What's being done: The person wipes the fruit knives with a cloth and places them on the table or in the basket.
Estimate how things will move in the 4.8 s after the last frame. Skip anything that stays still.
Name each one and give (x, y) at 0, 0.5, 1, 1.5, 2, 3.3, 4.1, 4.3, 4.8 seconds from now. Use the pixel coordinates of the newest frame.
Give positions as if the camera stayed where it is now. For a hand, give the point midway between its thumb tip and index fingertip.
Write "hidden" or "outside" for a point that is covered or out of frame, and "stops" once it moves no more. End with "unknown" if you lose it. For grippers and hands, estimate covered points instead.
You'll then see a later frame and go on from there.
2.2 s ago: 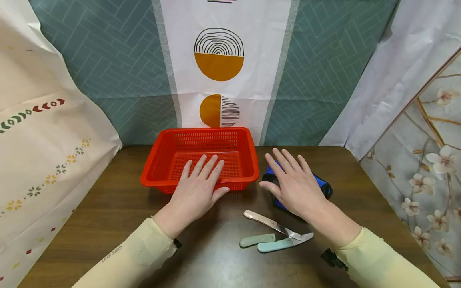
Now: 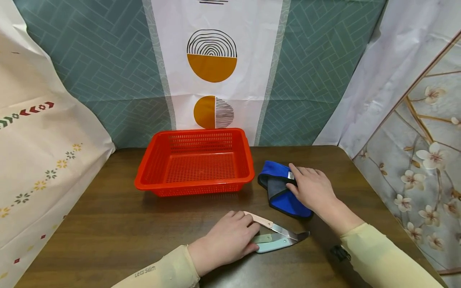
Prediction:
green-handled fruit knife: (266, 238) (266, 238) (266, 238) (265, 233) (261, 231) (237, 189) (225, 169) (223, 168) (225, 163)
light blue-handled fruit knife: (283, 242) (283, 242) (283, 242) (279, 236) (273, 240) stops
blue and grey cloth: (287, 190) (287, 190) (286, 190) (290, 191) (290, 194) (300, 192) (293, 192) (289, 194) (286, 196)
left hand: (254, 242) (261, 243) (258, 242) (253, 235) (251, 229) (228, 195) (216, 177) (216, 175) (218, 169)
right hand: (288, 176) (282, 173) (284, 176) (289, 175) (281, 177) (297, 158) (285, 156) (277, 157) (271, 155)

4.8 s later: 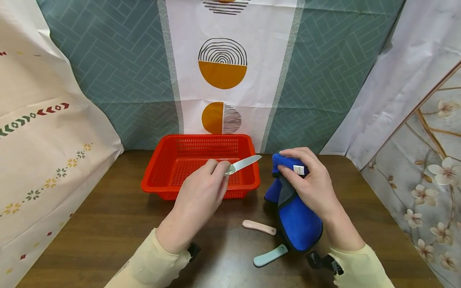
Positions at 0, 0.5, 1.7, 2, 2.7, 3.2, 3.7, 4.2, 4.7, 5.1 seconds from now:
green-handled fruit knife: (233, 169) (234, 170) (239, 174) (236, 173) (235, 172) (238, 177) stops
blue and grey cloth: (295, 205) (282, 209) (272, 216) (277, 212) (283, 208) (268, 222) (270, 219) (278, 211) (285, 207) (268, 221)
right hand: (279, 162) (264, 163) (249, 171) (258, 165) (267, 162) (245, 177) (249, 173) (262, 165) (269, 161) (248, 175)

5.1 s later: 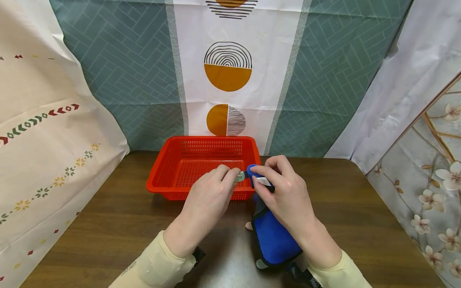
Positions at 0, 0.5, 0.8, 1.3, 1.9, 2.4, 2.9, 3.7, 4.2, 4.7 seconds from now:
green-handled fruit knife: (241, 176) (241, 176) (240, 175) (238, 173) (232, 167) (231, 170) (237, 176) stops
blue and grey cloth: (272, 222) (272, 222) (278, 218) (285, 211) (286, 209) (280, 213) (271, 222) (273, 221) (282, 215) (289, 210)
left hand: (235, 179) (235, 179) (235, 179) (231, 177) (225, 174) (227, 175) (232, 182) (233, 183) (232, 183) (230, 181)
right hand: (252, 176) (252, 175) (260, 170) (272, 164) (272, 162) (264, 168) (247, 178) (254, 174) (267, 166) (274, 162)

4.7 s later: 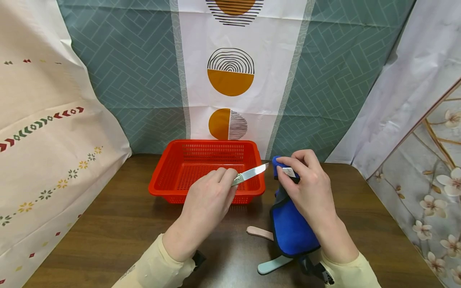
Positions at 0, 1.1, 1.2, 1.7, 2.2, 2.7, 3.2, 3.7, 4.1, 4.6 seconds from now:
blue and grey cloth: (291, 214) (275, 224) (277, 224) (285, 218) (290, 214) (272, 230) (272, 230) (279, 224) (285, 219) (292, 217)
right hand: (276, 166) (256, 178) (258, 177) (271, 169) (276, 166) (251, 183) (251, 183) (261, 176) (270, 171) (278, 167)

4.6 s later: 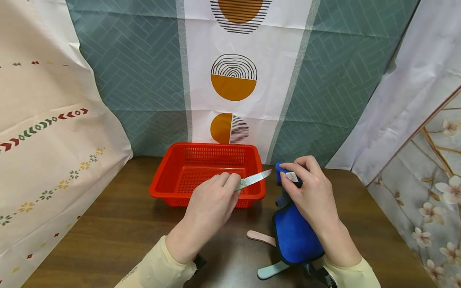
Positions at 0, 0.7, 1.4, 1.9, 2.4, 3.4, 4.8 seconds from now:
green-handled fruit knife: (242, 183) (218, 167) (215, 170) (216, 176) (218, 183) (217, 185) (213, 186)
blue and grey cloth: (294, 221) (306, 213) (312, 217) (309, 219) (306, 218) (305, 220) (312, 240)
left hand: (235, 189) (211, 174) (208, 175) (212, 176) (215, 180) (213, 186) (252, 197)
right hand: (280, 171) (285, 168) (289, 175) (286, 177) (282, 178) (282, 179) (287, 198)

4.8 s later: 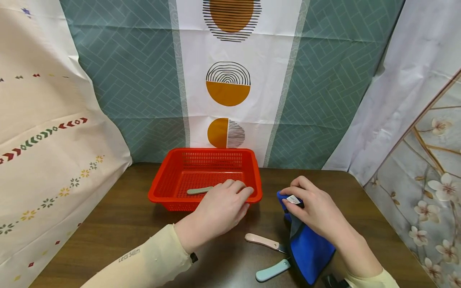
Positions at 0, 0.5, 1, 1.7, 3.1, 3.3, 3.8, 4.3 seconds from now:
pink-handled fruit knife: (277, 246) (277, 246) (277, 246) (277, 246) (265, 238) (264, 235) (265, 228) (244, 188)
blue and grey cloth: (307, 240) (308, 244) (310, 248) (309, 248) (311, 244) (310, 242) (305, 234) (297, 223)
left hand: (247, 199) (258, 222) (258, 237) (256, 245) (248, 237) (249, 236) (251, 231) (231, 194)
right hand: (281, 200) (281, 206) (280, 212) (279, 212) (283, 205) (283, 203) (282, 194) (282, 179)

